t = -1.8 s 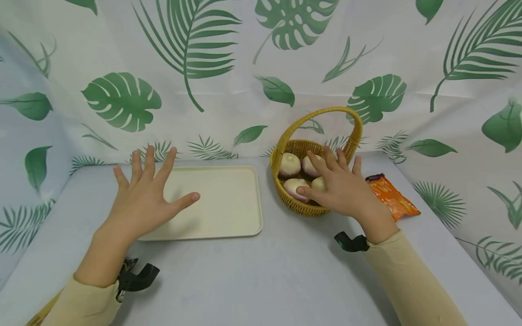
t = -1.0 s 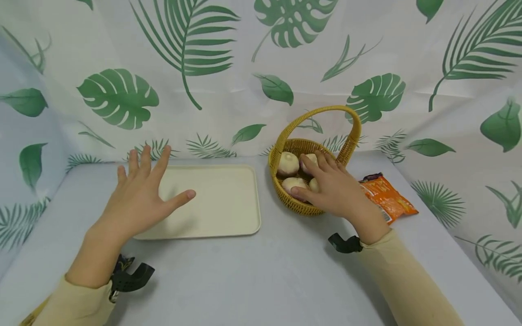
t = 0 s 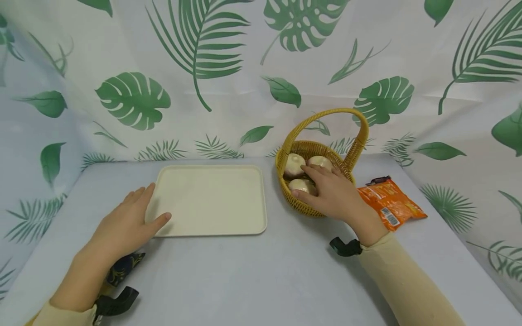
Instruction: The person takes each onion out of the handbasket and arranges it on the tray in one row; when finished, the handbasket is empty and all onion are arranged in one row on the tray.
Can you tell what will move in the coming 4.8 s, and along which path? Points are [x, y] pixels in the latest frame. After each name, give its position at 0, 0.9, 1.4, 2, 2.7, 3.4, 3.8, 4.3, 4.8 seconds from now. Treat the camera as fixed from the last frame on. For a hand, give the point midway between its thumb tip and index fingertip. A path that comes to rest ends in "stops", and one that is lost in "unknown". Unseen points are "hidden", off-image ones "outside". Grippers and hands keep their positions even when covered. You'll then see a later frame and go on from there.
white and purple onion: [301, 188] [301, 188] [301, 188] [302, 190] [302, 190] [309, 179] [315, 177] [302, 179] [269, 180]
left hand: [172, 198] [170, 220] stops
right hand: [306, 179] [306, 185] [307, 185] [307, 184] [302, 184] [310, 174] [315, 173] [305, 175] [275, 176]

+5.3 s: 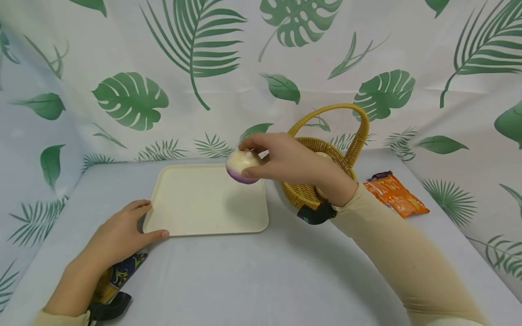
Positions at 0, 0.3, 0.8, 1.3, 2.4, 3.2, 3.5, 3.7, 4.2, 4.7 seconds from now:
white and purple onion: [244, 167] [229, 161] [205, 156] [188, 159] [168, 169] stops
right hand: [250, 163] [235, 158] [210, 152] [194, 154] [175, 163] [173, 164] [174, 159] [175, 158] [187, 161] [215, 169]

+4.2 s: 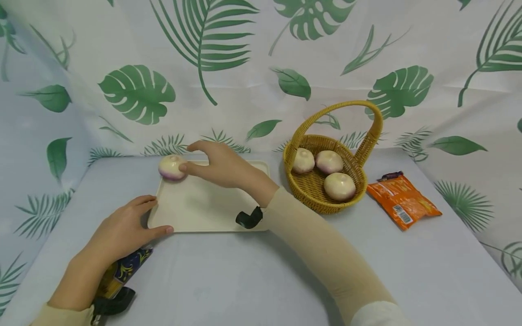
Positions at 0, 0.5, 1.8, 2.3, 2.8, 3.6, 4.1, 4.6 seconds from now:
white and purple onion: [339, 187] [339, 187] [339, 187] [340, 187] [338, 188] [336, 190] [334, 188] [327, 185]
right hand: [193, 158] [222, 166] [329, 166] [332, 176] [339, 179] [340, 185] [340, 181] [333, 180]

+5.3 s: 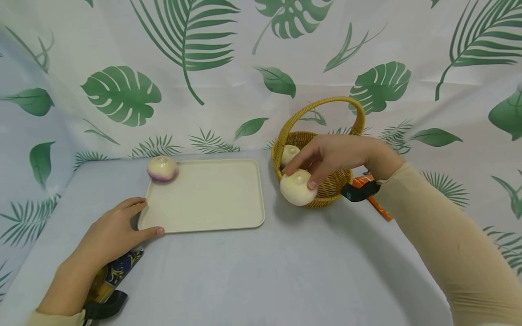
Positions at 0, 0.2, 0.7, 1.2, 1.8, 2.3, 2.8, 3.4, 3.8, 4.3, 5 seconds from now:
white and purple onion: [299, 187] [288, 191] [258, 184] [233, 170] [214, 158] [203, 157] [188, 167] stops
right hand: [304, 181] [294, 185] [267, 178] [242, 164] [224, 151] [213, 151] [207, 156] [210, 160] [213, 159] [209, 160] [221, 165]

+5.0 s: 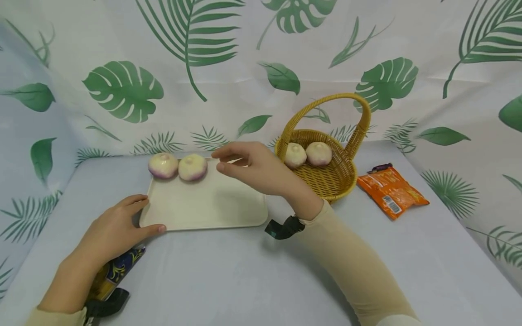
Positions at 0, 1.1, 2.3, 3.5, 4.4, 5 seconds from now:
right hand: [224, 163] [313, 139] [307, 135] [299, 153] [301, 149] [304, 144]

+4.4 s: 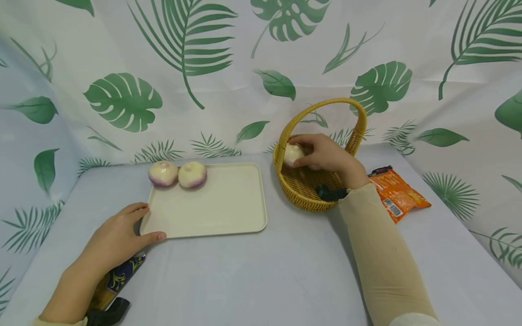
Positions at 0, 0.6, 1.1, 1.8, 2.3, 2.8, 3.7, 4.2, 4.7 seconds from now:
white and purple onion: [294, 155] [295, 151] [300, 147] [306, 147] [309, 147] [292, 146] [239, 142] [221, 146] [217, 152]
right hand: [299, 153] [302, 149] [308, 144] [313, 145] [317, 146] [300, 145] [249, 141] [230, 144] [225, 150]

